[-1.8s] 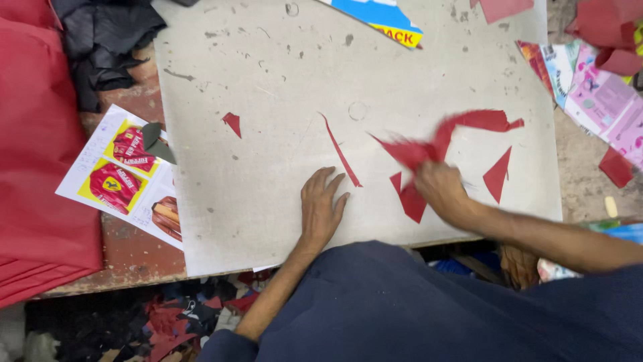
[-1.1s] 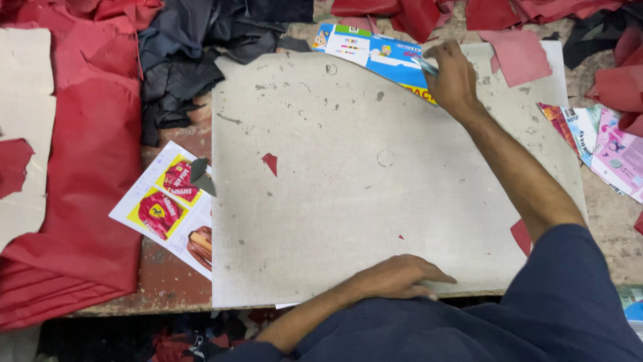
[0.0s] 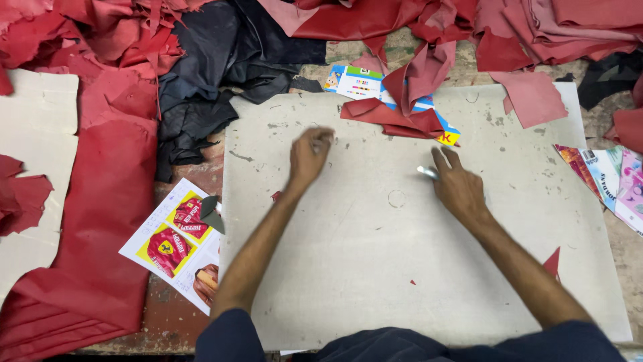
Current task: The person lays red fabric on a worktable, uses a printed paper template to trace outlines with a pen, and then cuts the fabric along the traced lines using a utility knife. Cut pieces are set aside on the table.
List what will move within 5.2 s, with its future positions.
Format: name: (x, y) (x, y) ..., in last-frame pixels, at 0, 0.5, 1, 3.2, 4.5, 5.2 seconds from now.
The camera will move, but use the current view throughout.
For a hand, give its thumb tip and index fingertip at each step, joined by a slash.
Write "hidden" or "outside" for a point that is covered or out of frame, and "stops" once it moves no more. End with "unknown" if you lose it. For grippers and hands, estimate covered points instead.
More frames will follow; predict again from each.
large red fabric piece: (340, 18) outside hidden (159, 225) (329, 280) (330, 267)
teal utility knife: (429, 173) (575, 217) (593, 248) stops
left hand: (328, 141)/(330, 132) (311, 23)/(308, 8) unknown
right hand: (439, 176)/(438, 152) (552, 233)/(580, 215) (423, 268)/(417, 235) unknown

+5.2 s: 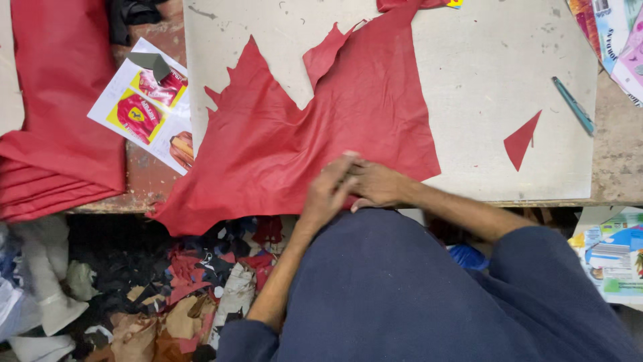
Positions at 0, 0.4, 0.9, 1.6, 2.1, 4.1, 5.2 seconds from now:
large red fabric piece: (306, 141) (311, 137) (317, 147) (327, 132) stops
blue printed paper template: (452, 3) (452, 3) (452, 3) (452, 3) outside (522, 78) (519, 83)
left hand: (348, 181)/(347, 156) (382, 168)/(386, 126) (314, 86)/(297, 56) (306, 87)/(295, 61) (302, 88)/(292, 62) outside (400, 90)/(426, 51)
right hand: (351, 209)/(331, 179) (371, 58)/(374, 17) (379, 168)/(385, 132) (427, 128)/(438, 107) (438, 9)/outside (496, 169)/(508, 165) (494, 171)/(509, 167)

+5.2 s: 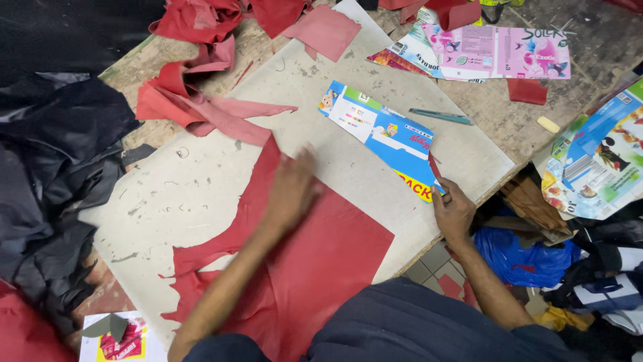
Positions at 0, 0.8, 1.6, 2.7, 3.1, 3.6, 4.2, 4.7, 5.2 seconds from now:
blue printed paper template: (387, 136) (382, 136) (373, 135) (373, 135) (373, 135) (373, 135) (373, 135) (455, 138) (551, 108)
rectangular red fabric strip: (454, 12) (454, 12) outside (456, 40) stops
curved red fabric strip: hidden hidden hidden hidden hidden (133, 118) (130, 171) (384, 100) (408, 54)
left hand: (314, 190)/(309, 154) (303, 173)/(272, 154) (391, 219)/(353, 203) (395, 214)/(356, 203) (307, 160)/(301, 149) (113, 135)/(101, 131) (171, 142)/(152, 135) (390, 161)/(387, 122) (366, 201)/(354, 175)
right hand: (434, 189)/(441, 178) (428, 186)/(433, 176) (460, 34)/(448, 4) (398, 192)/(382, 160) (400, 189)/(386, 160) (402, 182)/(393, 154) (397, 177)/(407, 130) (482, 143)/(482, 141) (573, 115)/(582, 109)

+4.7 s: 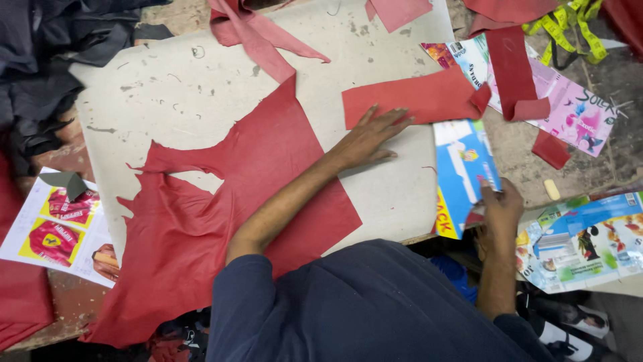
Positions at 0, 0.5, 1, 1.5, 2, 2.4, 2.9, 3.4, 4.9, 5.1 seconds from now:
blue printed paper template: (462, 166) (562, 180) (417, 121) (321, 218) (267, 189) (268, 192) (262, 187) (264, 189) (269, 198) (269, 198)
rectangular red fabric strip: (513, 72) (513, 72) (513, 72) (513, 72) (513, 72) (513, 72) (513, 72) (511, 69) (315, 172) (315, 172)
curved red fabric strip: (417, 99) (467, 76) stops
left hand: (393, 159)/(409, 120) (353, 184)/(355, 155) (233, 184)/(206, 167) (310, 241)/(286, 213) (279, 207)/(250, 194) (274, 205)/(244, 194) (272, 208)/(241, 196) (314, 214)/(305, 197) (324, 183)/(288, 131) (328, 187)/(287, 132)
right hand: (483, 182)/(484, 180) (576, 196)/(587, 194) (437, 139)/(443, 115) (331, 195)/(302, 205) (327, 230)/(312, 210) (393, 219)/(385, 205) (484, 169)/(487, 152) (524, 108)/(529, 100) (403, 199)/(399, 192) (398, 199)/(394, 194)

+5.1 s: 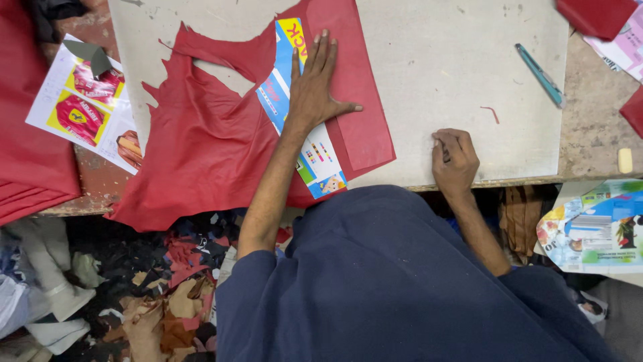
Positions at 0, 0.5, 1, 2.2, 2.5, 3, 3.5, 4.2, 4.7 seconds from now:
teal utility knife: (540, 75) (540, 75) (540, 75) (426, 48) outside (360, 7) outside outside (400, 59)
left hand: (364, 114)/(332, 39) (365, 117)/(332, 42) (361, 116)/(330, 40) (356, 65)/outside (356, 75)/outside (358, 82)/outside (363, 74)/(346, 19) (358, 73)/(339, 15) (360, 63)/(343, 11)
right hand: (438, 141)/(436, 134) (436, 142)/(435, 135) (437, 139)/(436, 133) (427, 58)/(432, 63) outside (362, 23)/(367, 25) outside outside (410, 59)/(401, 48)

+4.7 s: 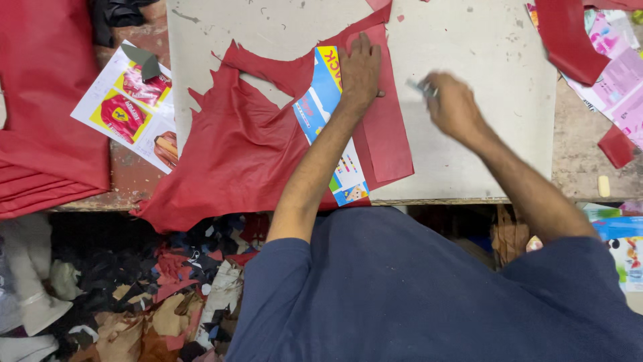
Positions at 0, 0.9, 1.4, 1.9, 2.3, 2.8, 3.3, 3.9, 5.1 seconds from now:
large red fabric piece: (261, 151) (261, 151) (261, 151) (261, 151) (261, 151) (261, 151) (261, 151) (261, 151) (273, 119)
blue printed paper template: (330, 126) (330, 126) (330, 126) (330, 126) (330, 126) (330, 126) (330, 126) (336, 127) (321, 100)
teal utility knife: (426, 89) (351, 49) (384, 204) (397, 183) (470, 142) (512, 149) (509, 146) (509, 147) hidden
rectangular red fabric strip: (385, 111) (385, 111) (385, 111) (385, 111) (379, 106) (520, 62) hidden hidden hidden
rectangular red fabric panel: hidden hidden hidden hidden (375, 110) (475, 80) hidden hidden hidden
left hand: (380, 91)/(371, 47) (390, 61)/(378, 36) (394, 72)/(389, 53) (381, 79)/(381, 37) (366, 49)/(363, 13) (509, 17)/outside outside (317, 114)/(310, 97) (261, 18)/(254, 22)
right hand: (432, 91)/(425, 81) (354, 52)/(353, 44) (383, 204)/(383, 188) (407, 190)/(393, 179) (478, 148)/(465, 140) (508, 156)/(511, 143) (500, 158)/(508, 143) (501, 150)/(506, 139) (333, 3)/outside

